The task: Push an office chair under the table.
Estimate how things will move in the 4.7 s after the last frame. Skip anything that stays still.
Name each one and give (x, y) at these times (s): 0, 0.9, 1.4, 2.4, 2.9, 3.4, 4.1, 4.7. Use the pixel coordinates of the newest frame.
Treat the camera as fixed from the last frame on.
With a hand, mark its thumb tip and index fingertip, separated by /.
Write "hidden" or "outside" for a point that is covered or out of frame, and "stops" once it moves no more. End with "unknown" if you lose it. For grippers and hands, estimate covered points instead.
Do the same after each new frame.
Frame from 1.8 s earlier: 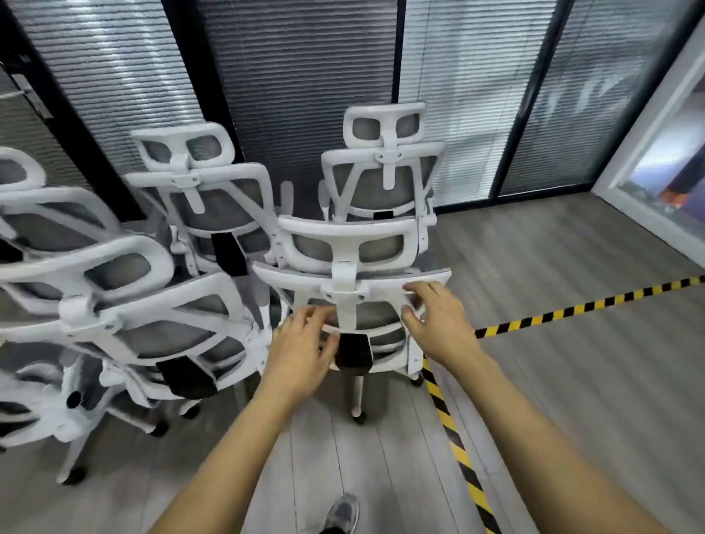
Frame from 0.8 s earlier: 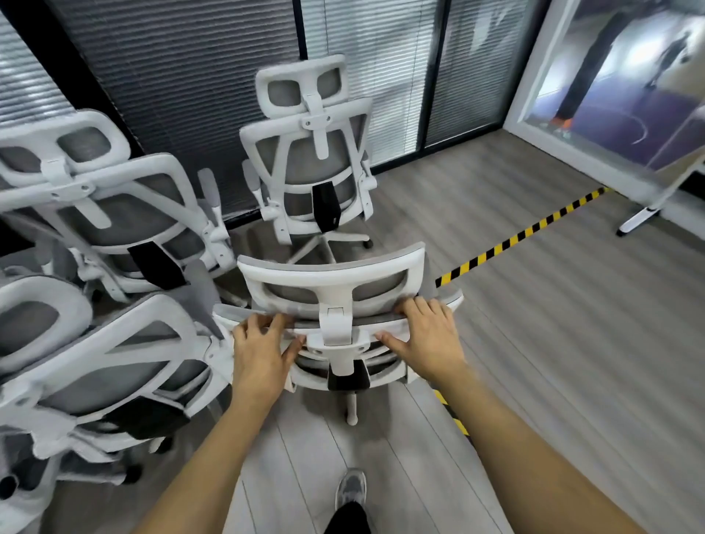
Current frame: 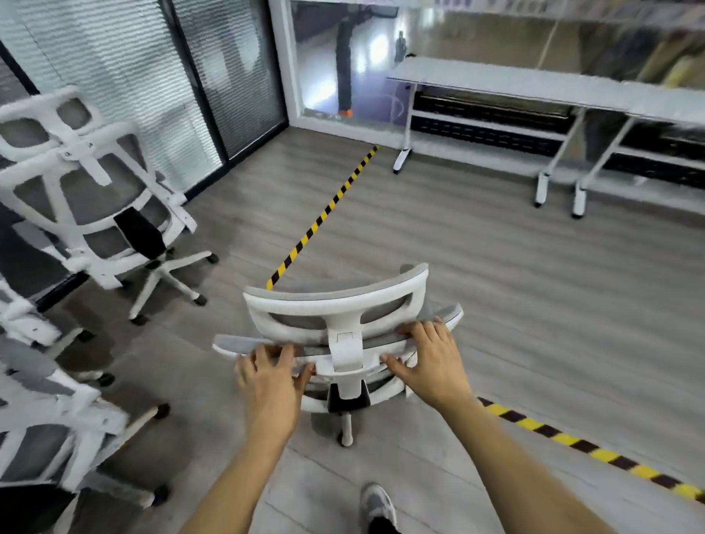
white mesh office chair: (347, 369) outside outside outside outside outside outside outside
left hand: (307, 368)/(291, 354) outside outside outside outside outside outside outside
right hand: (384, 354)/(404, 337) outside outside outside outside outside outside outside

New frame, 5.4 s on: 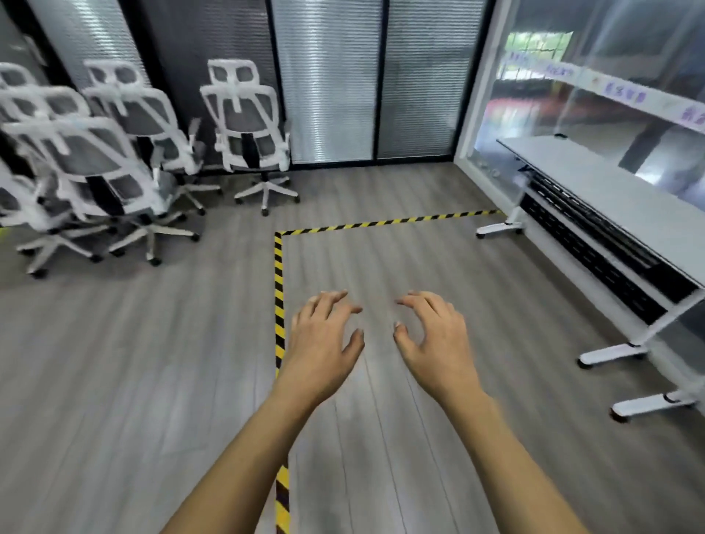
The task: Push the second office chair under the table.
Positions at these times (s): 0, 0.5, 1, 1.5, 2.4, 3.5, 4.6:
white mesh office chair: (97, 171) (97, 171) (97, 171) (97, 171) (77, 159) (99, 173) (179, 196)
left hand: (359, 327)/(359, 307) (176, 266)/(175, 254) (73, 192)/(72, 186) (13, 146)/(14, 142) (10, 105)/(13, 104) (33, 122)/(35, 127) (147, 149)/(157, 150)
right hand: (399, 325)/(397, 303) (215, 254)/(212, 244) (106, 183)/(101, 175) (43, 137)/(37, 131) (47, 102)/(48, 99) (56, 123)/(76, 127) (142, 162)/(154, 169)

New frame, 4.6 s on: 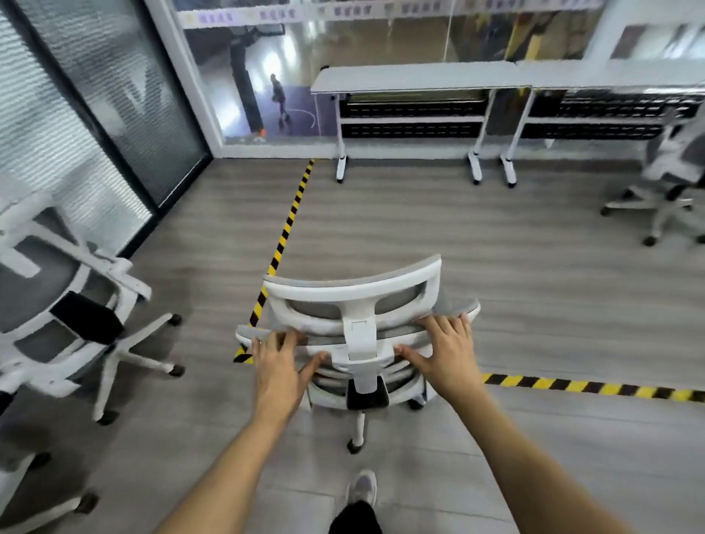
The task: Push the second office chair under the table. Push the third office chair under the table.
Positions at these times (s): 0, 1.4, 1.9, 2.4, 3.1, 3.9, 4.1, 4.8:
white mesh office chair: (363, 363) (597, 160) (609, 118) (622, 88) (643, 64) (611, 53) hidden hidden
left hand: (325, 351)/(304, 346) (583, 136)/(571, 133) (596, 99)/(584, 97) (600, 83)/(597, 74) (611, 74)/(605, 67) (538, 80)/(524, 87) (511, 105)/(501, 106) (403, 214)/(392, 216)
right hand: (399, 346)/(419, 329) (636, 142)/(649, 137) (643, 100)/(653, 95) (647, 77)/(652, 73) (653, 62)/(651, 56) (534, 80)/(525, 76) (508, 96)/(496, 96) (381, 195)/(365, 202)

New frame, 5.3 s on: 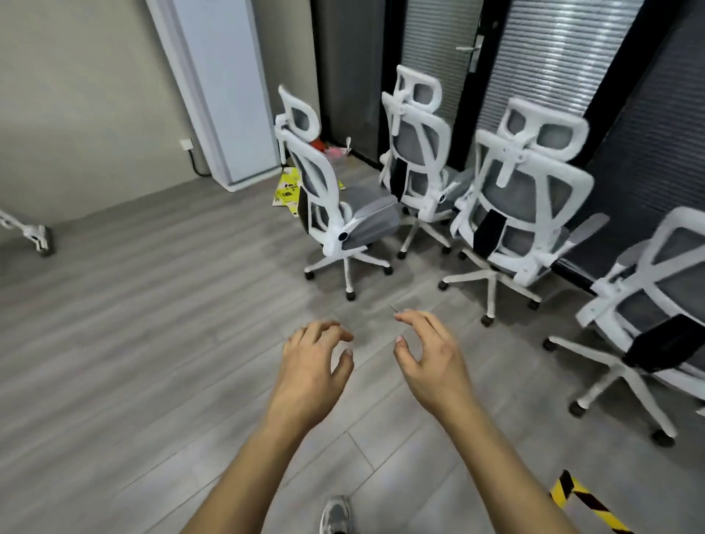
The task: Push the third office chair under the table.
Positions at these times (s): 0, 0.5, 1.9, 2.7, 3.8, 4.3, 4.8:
white mesh office chair: (325, 198) (325, 198) (306, 178) (330, 229) outside outside hidden
left hand: (344, 340)/(348, 328) (305, 202)/(309, 198) (279, 132)/(282, 128) (299, 174)/(318, 174) (437, 507)/(499, 513) outside unknown
right hand: (396, 330)/(390, 309) (343, 196)/(340, 186) (297, 150)/(306, 154) (306, 213)/(319, 225) outside unknown

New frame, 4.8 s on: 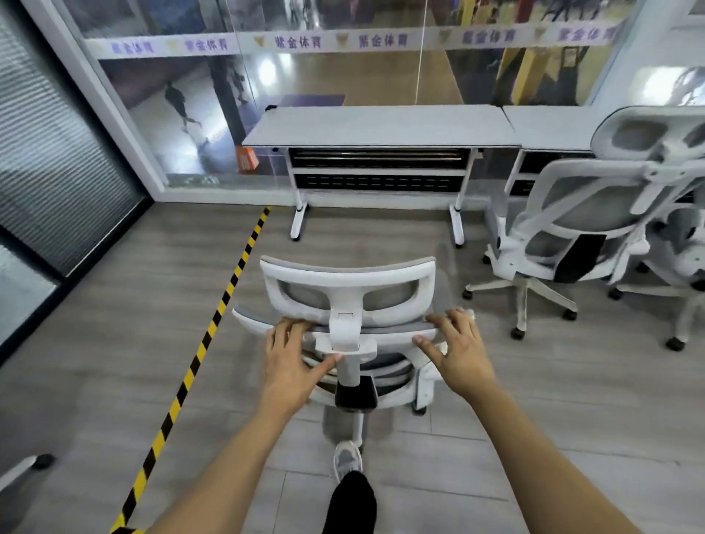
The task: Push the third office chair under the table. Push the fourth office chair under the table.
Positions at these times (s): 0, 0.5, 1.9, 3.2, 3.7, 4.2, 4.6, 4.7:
white mesh office chair: (352, 361) (362, 271) (373, 202) stops
left hand: (340, 347)/(317, 320) (359, 214)/(340, 202) (309, 168)/(300, 163) outside outside outside outside outside
right hand: (419, 331)/(428, 314) (413, 206)/(421, 202) (325, 153)/(317, 152) outside outside outside outside outside

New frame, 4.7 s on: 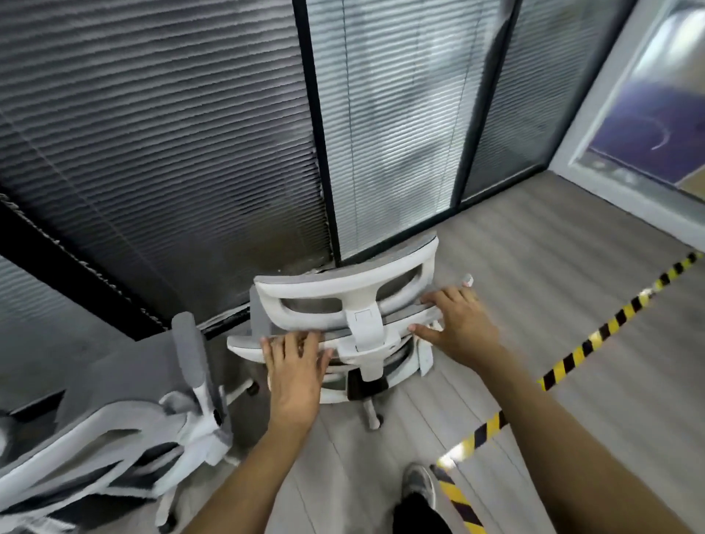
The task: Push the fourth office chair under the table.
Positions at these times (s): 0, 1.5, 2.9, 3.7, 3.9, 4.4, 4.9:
white mesh office chair: (366, 355) outside hidden hidden hidden hidden hidden

